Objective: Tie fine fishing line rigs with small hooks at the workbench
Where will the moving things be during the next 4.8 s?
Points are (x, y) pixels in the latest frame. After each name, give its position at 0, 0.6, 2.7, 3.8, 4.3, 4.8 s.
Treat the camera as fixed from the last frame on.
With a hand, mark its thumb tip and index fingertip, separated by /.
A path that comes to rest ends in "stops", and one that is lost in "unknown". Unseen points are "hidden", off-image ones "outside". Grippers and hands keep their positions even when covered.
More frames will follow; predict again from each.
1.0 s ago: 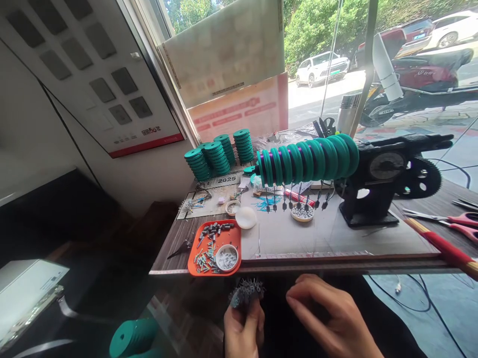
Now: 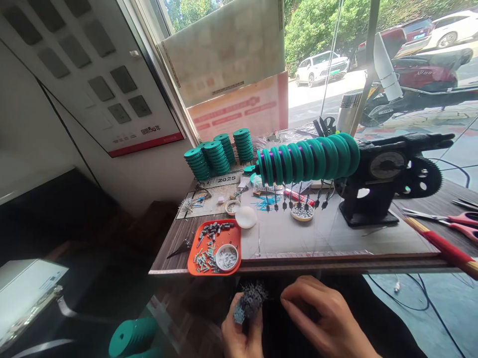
large spiky grey bunch of line stoppers: (255, 295) (259, 298) (198, 233) stops
small blue-grey bunch of line stoppers: (240, 314) (246, 310) (205, 243) (249, 290) (253, 294) (256, 291)
left hand: (262, 303)/(256, 299) (274, 301)/(263, 298) (216, 249)/(213, 246) (260, 291)/(256, 293) (262, 294)/(262, 303) (264, 291)/(268, 303)
right hand: (284, 297)/(284, 309) (286, 284)/(285, 307) (286, 300)/(285, 312) (281, 302)/(278, 315) (285, 294)/(280, 306) (274, 302)/(274, 309)

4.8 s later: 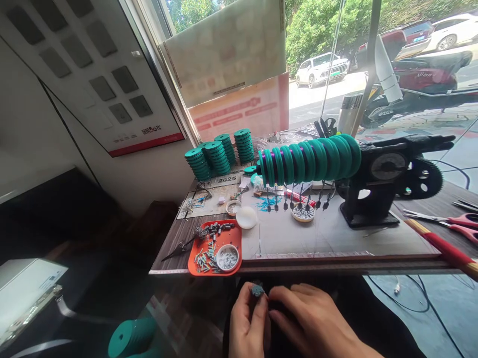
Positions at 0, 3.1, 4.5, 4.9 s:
small blue-grey bunch of line stoppers: (257, 291) (178, 224) (188, 198) (188, 198)
left hand: (266, 292)/(269, 304) (187, 223)/(184, 217) unknown

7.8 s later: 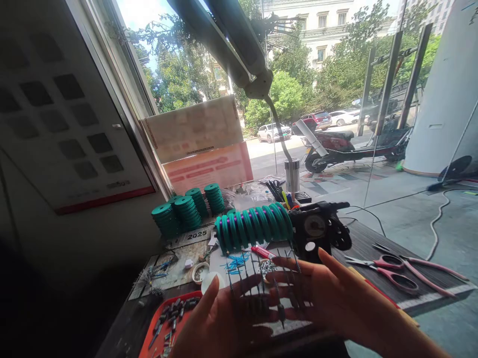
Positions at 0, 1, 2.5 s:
left hand: (228, 274)/(269, 280) (229, 274)/(271, 279) (235, 283)/(265, 282)
right hand: (314, 245)/(269, 256) (318, 246)/(276, 257) (305, 252)/(268, 258)

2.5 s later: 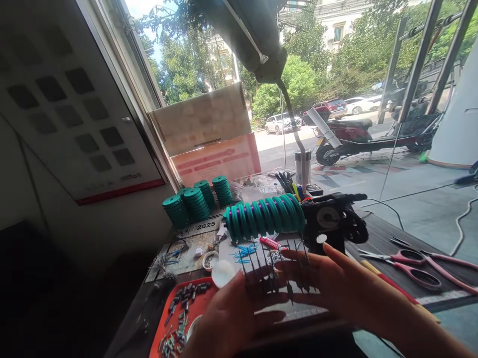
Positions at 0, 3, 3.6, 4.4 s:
pink-handled scissors: (403, 263) (402, 253) (375, 346) (380, 343)
set of fishing line rigs with black weights: (276, 283) (269, 259) stops
left hand: (245, 269)/(274, 270) (348, 347)/(342, 357) outside/(333, 326) (353, 353)/(343, 351)
right hand: (317, 241)/(278, 246) (424, 253)/(417, 252) (360, 355)/(353, 321) (361, 345)/(360, 325)

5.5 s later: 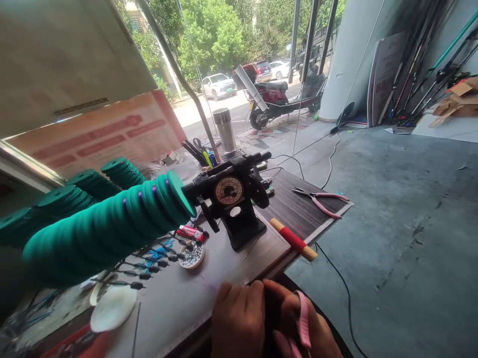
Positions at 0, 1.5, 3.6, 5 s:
pink-handled scissors: (302, 326) (289, 315) (293, 341) (335, 308)
left hand: (254, 289)/(263, 295) (273, 280)/(272, 281) (264, 319)/(262, 332) (270, 342)/(279, 306)
right hand: (275, 332)/(274, 306) (282, 315)/(280, 300) outside (310, 331)/(304, 329)

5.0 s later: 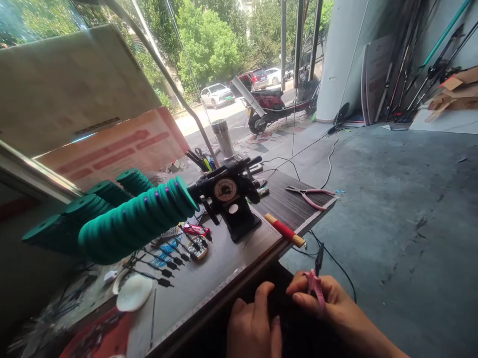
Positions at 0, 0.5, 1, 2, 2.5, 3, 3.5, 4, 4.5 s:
pink-handled scissors: (315, 280) (312, 281) (298, 291) (320, 279) (288, 297) (287, 296) (285, 295) (286, 294) (307, 299)
left hand: (265, 316)/(272, 285) (280, 320)/(283, 289) (285, 318)/(287, 288) (262, 264)/(267, 273) (259, 262)/(266, 274) (261, 262)/(266, 271) (257, 267)/(260, 266) (251, 271)/(258, 282) (253, 278)/(259, 287)
right hand: (294, 298)/(291, 300) (295, 303)/(300, 311) (292, 328)/(290, 329) (295, 276)/(294, 288) (275, 296)/(271, 291) (276, 294)/(272, 290) (276, 291)/(273, 289) (276, 289)/(273, 289) (288, 312)/(308, 319)

